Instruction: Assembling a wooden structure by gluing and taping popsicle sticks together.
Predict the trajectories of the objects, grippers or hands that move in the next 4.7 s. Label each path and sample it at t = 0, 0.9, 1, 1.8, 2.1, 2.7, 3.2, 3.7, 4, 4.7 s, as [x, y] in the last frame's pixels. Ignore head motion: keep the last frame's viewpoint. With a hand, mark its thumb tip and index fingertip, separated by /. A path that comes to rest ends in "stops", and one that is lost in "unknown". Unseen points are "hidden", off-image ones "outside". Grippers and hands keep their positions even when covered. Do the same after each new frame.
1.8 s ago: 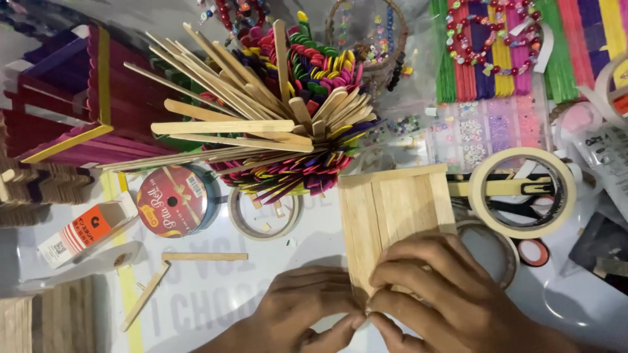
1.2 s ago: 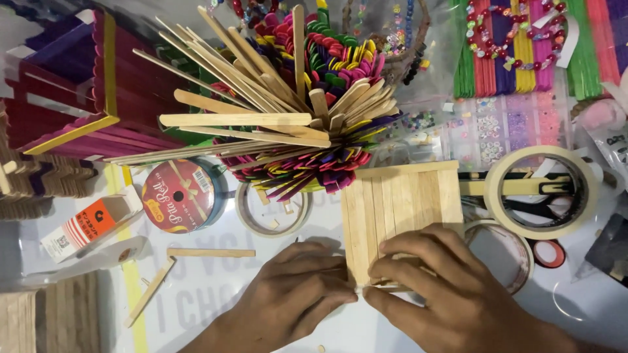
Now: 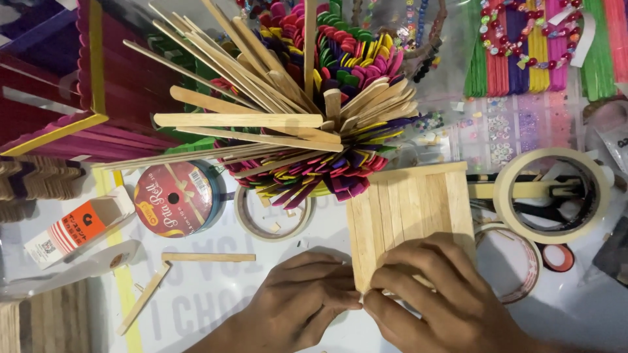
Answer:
cream masking tape roll: [551, 195] [551, 195] [551, 195] [551, 195] [551, 195] [551, 195] [551, 195] [565, 195] outside [584, 298]
left hand: [351, 299]/[356, 299] [350, 299]/[347, 298] [348, 298]/[346, 297] [359, 296]/[361, 293] [358, 298]/[357, 295] [368, 295]/[373, 295] [363, 305]/[364, 298] [368, 306]/[361, 292] [363, 308]/[372, 303] [527, 311]/[539, 259]
right hand: [366, 289]/[377, 295] [372, 295]/[369, 283] [372, 290]/[365, 279] [368, 296]/[378, 288] [370, 294]/[383, 293] [383, 305]/[398, 289] outside [582, 168]/[592, 146] outside [552, 292]/[590, 259]

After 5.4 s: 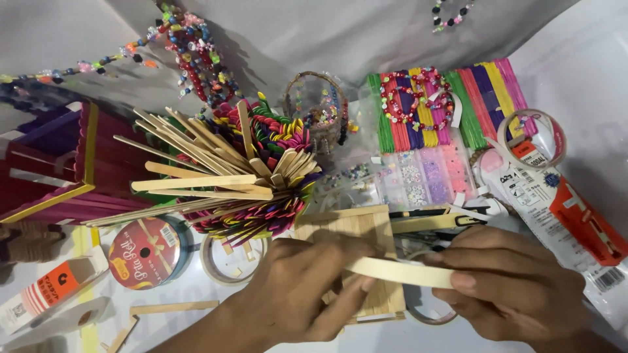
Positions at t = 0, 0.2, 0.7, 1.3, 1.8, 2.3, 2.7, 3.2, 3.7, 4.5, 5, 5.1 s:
cream masking tape roll: [410, 277] [414, 282] [414, 280] [416, 278] [403, 290] [395, 293] [398, 299] [395, 295] [371, 301] [350, 269] stops
left hand: [363, 277]/[370, 252] [379, 285]/[376, 259] [378, 284]/[379, 261] [362, 276]/[379, 245] [359, 275]/[401, 257] [368, 292]/[415, 262] [372, 289]/[418, 264] [350, 266]/[416, 258] [381, 285]/[373, 244] [388, 305]/[366, 263] [396, 298]/[365, 283] [388, 296]/[361, 284]
right hand: [439, 291]/[456, 274] [428, 295]/[446, 282] [425, 290]/[441, 276] [447, 296]/[469, 276] [422, 308]/[422, 288] [413, 311]/[435, 308] [415, 311]/[436, 323] [406, 305]/[453, 323] [429, 306]/[425, 299] [397, 318]/[408, 295] [404, 309]/[412, 300] [403, 314]/[441, 313]

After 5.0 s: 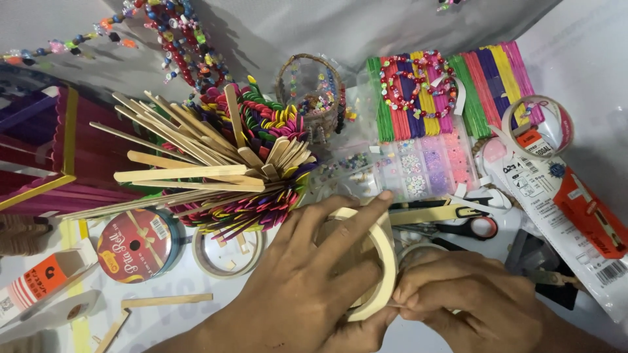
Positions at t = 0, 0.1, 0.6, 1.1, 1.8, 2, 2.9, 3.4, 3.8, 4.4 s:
cream masking tape roll: [349, 264] [350, 263] [354, 267] [417, 287] [510, 206] [485, 203] [461, 207] stops
left hand: [395, 296]/[363, 281] [387, 295]/[359, 282] [384, 298]/[373, 272] [426, 319]/[417, 302] [403, 323]/[420, 280] [383, 341]/[395, 296] [388, 306]/[384, 298] [383, 300]/[378, 295] [381, 297]/[370, 299] [387, 310]/[391, 315]
right hand: [404, 308]/[413, 299] [402, 312]/[442, 311] [407, 297]/[392, 294] [426, 315]/[440, 324] [505, 245]/[506, 235] [473, 237]/[469, 230] [410, 316]/[411, 315] [407, 317]/[413, 306] [406, 313]/[422, 308] [408, 303]/[419, 315]

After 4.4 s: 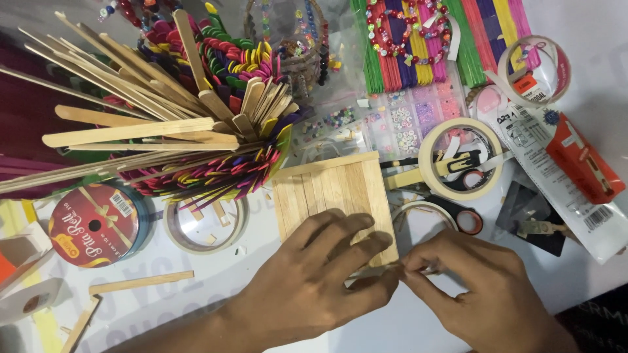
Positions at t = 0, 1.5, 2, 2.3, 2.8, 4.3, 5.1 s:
left hand: [387, 271]/[391, 276] [379, 259]/[377, 265] [387, 267]/[383, 273] [382, 267]/[382, 266] [381, 266]/[370, 269] [380, 268]/[377, 268] [394, 264]/[386, 256]
right hand: [405, 262]/[417, 273] [405, 266]/[405, 266] [401, 267]/[399, 264] [400, 265]/[407, 260] [398, 269]/[397, 264] [396, 270]/[398, 264] [393, 265]/[401, 268]

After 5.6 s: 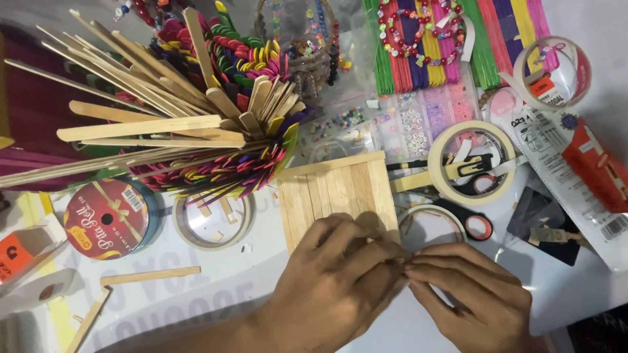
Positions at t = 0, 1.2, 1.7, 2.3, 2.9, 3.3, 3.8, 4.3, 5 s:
popsicle stick platform with legs: [341, 218] [341, 218] [347, 230] [338, 276] [324, 293] [312, 293] [314, 298] [372, 292] [371, 294]
left hand: [413, 267]/[395, 263] [395, 259]/[381, 259] [343, 324]/[340, 291] outside/[310, 300] [320, 328]/[316, 237] [323, 308]/[316, 232] [302, 273]/[297, 229] [318, 301]/[319, 273] [324, 332]/[329, 304]
right hand: [401, 264]/[408, 266] [396, 271]/[397, 269] [408, 282]/[409, 279] [401, 323]/[398, 323] [378, 347]/[384, 339] [370, 343]/[365, 343] [383, 343]/[371, 337] [417, 332]/[413, 323] [437, 335]/[420, 306]

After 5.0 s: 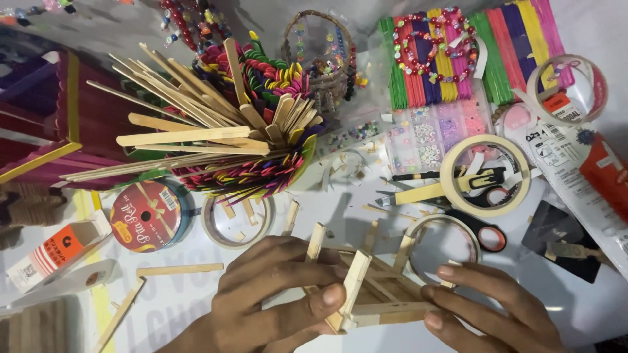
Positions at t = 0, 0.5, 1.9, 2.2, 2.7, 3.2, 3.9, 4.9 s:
popsicle stick platform with legs: [378, 291] [382, 273] [385, 288] [364, 294] [334, 286] [343, 282] [344, 275] [344, 275]
plain cut popsicle stick: [181, 270] [181, 270] [181, 270] [181, 270] [181, 270] [181, 270] [194, 273] [357, 256]
left hand: [332, 319]/[336, 292] [301, 313]/[336, 305] [307, 311]/[309, 302] [299, 280]/[299, 257] [307, 228]/[302, 213] [314, 267]/[303, 187] [196, 280]/[201, 264] [343, 258]/[337, 225]
right hand: [441, 336]/[426, 307] [464, 319]/[457, 304] [469, 306]/[482, 281] [433, 304]/[448, 278] [412, 282]/[412, 260] [417, 337]/[414, 301] [428, 339]/[404, 300] [383, 279]/[384, 260]

